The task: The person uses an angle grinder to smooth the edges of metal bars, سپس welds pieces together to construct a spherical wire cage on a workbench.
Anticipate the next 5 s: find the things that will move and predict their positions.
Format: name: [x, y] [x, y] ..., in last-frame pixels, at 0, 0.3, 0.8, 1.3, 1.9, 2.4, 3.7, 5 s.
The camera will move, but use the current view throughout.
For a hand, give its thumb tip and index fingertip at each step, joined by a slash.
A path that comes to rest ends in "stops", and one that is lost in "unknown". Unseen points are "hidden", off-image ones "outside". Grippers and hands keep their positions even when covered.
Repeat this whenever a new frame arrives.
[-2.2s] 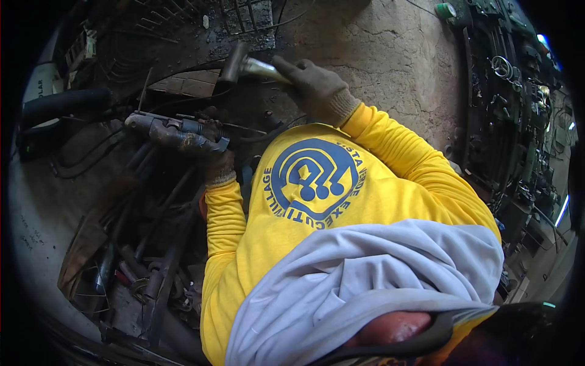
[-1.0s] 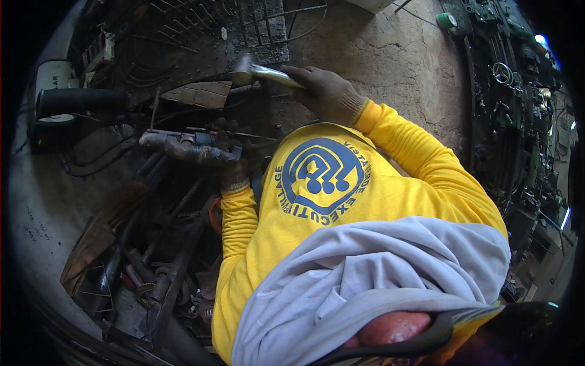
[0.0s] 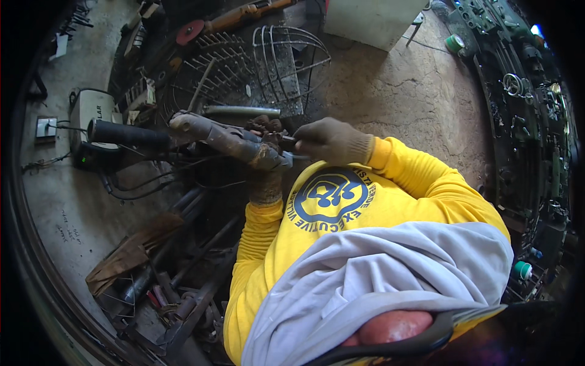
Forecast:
welding electrode holder: [227, 141] [219, 135] [266, 31] outside outside outside hidden hidden
thin straight metal rod: [285, 137] [293, 12] hidden hidden hidden hidden hidden hidden
orange angle grinder: [236, 16] [236, 16] [236, 16] [236, 16] [236, 16] [236, 16] outside [400, 69]
left hand: [272, 146]/[266, 138] [270, 128]/[266, 117] [311, 37]/[291, 37] [356, 2]/outside [344, 52]/[337, 54] [341, 63]/[334, 67] [343, 85]/[333, 81] [231, 75]/[216, 83]
right hand: [300, 146]/[298, 139] [327, 18]/[327, 19] [344, 31]/[318, 26] outside outside outside [305, 3]/[297, 8] [433, 123]/[418, 104]

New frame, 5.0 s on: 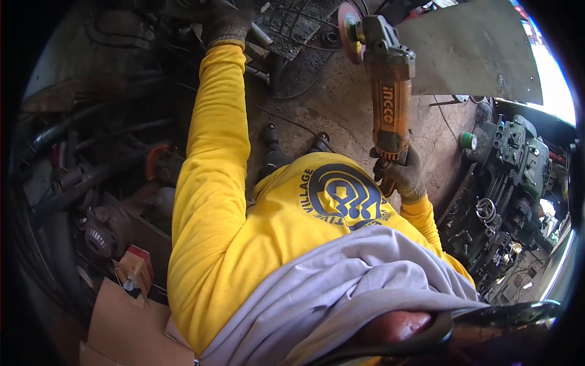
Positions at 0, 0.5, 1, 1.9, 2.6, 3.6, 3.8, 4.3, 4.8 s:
orange angle grinder: [388, 96] [371, 116] [347, 113] [351, 108] [348, 107] stops
left hand: [235, 5]/[219, 5] [242, 78]/[242, 83] [372, 151]/[369, 125] [368, 141]/[373, 120] [365, 141]/[369, 121] stops
right hand: [383, 167]/[383, 140] [374, 184]/[380, 158] [361, 184]/[376, 149] [368, 185]/[384, 151] [362, 184]/[382, 149] [361, 183]/[382, 148] [367, 182]/[382, 149] [361, 182]/[382, 147] [359, 180]/[381, 146]

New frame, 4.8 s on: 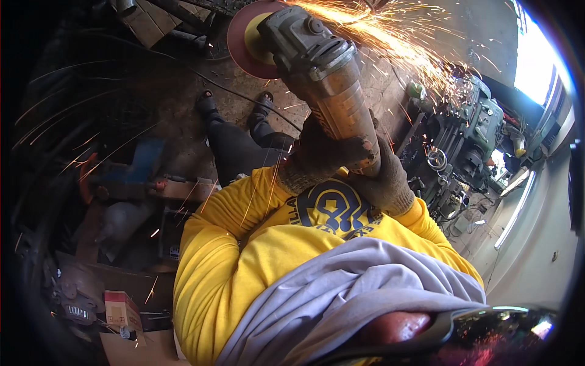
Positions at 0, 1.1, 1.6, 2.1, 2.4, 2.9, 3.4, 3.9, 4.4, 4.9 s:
orange angle grinder: [334, 91] [334, 93] [316, 104] [458, 101] [481, 75] outside outside outside outside hidden
left hand: [369, 149]/[362, 114] [367, 145]/[358, 103] [354, 159]/[343, 114] [422, 138]/[409, 76] [442, 84]/[434, 58] [426, 22]/[404, 1] [456, 0]/outside [507, 51]/[508, 36] [531, 70]/[532, 54] [530, 77]/[530, 58]
right hand: [344, 176]/[363, 133] [341, 175]/[362, 131] [339, 179]/[355, 131] [364, 158]/[375, 117] [405, 119]/[387, 84] [378, 60]/[379, 41] [404, 27]/[392, 10] outside outside outside

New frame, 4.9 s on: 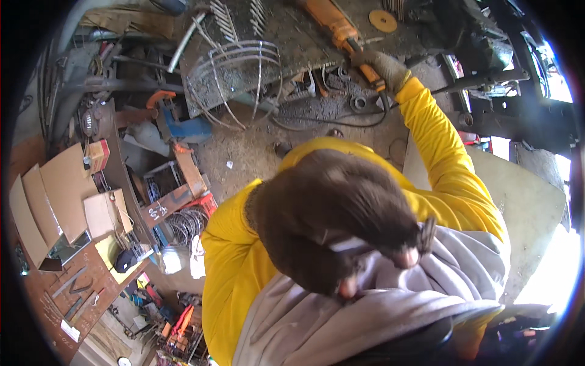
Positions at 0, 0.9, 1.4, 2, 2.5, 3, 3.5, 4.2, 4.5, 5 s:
orange angle grinder: [334, 22] [313, 79] stops
curved metal wire: hidden hidden hidden hidden hidden hidden outside [227, 63] [225, 75] [233, 76]
left hand: [354, 279]/[393, 251] [147, 85]/[157, 79] [203, 6]/[198, 7] [217, 10]/[210, 4] [227, 10]/[223, 5] [223, 8]/[220, 4] outside [194, 108]/[192, 102] [199, 113]/[193, 106] [205, 116]/[205, 108]
right hand: [351, 57]/[348, 64] [391, 64]/[394, 63] [361, 161]/[377, 155] [342, 169]/[354, 162] [331, 165]/[342, 157] [324, 166]/[335, 158] [319, 164]/[330, 156] [275, 71]/[277, 61] [277, 76]/[278, 65] [290, 83]/[290, 64]

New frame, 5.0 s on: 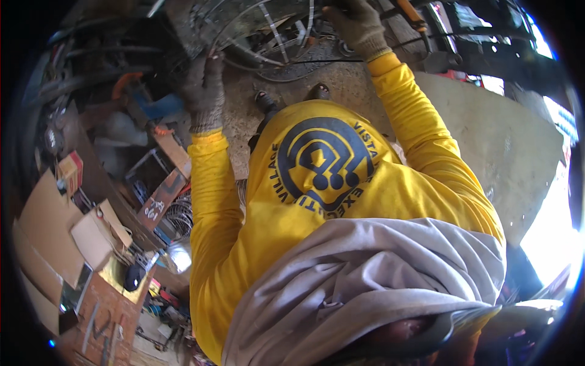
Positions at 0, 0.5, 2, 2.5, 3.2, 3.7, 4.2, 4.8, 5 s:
curved metal wire: [258, 5] [259, 3] [239, 6] [228, 13] [224, 20] [226, 16] [231, 9] [243, 3] outside
left hand: [218, 57]/[214, 49] [206, 57]/[205, 52] [200, 60]/[195, 54] [199, 60]/[193, 55] [207, 58]/[197, 52] [212, 56]/[202, 54] [203, 59]/[194, 52] [200, 58]/[191, 52] [197, 60]/[189, 55]
right hand: [330, 11]/outside [330, 18]/[328, 4] [327, 6]/outside [327, 5]/outside outside outside [329, 2]/outside stops

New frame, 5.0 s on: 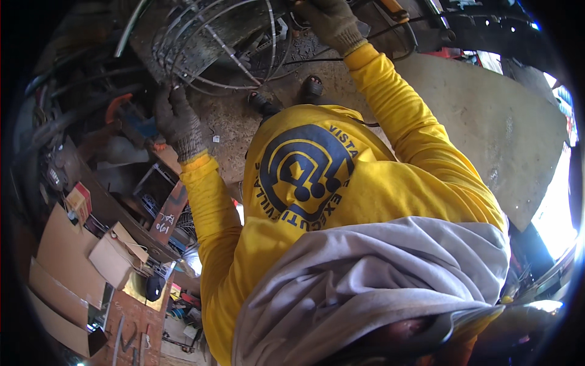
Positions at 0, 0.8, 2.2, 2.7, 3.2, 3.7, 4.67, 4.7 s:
curved metal wire: [219, 15] [187, 26] [200, 34] [204, 28] [210, 24] [223, 21] [229, 32] [229, 32]
right hand: [303, 5]/outside [296, 9]/outside [303, 4]/outside [301, 5]/outside [301, 5]/outside [301, 6]/[299, 1] [444, 11]/outside [461, 19]/[466, 10]

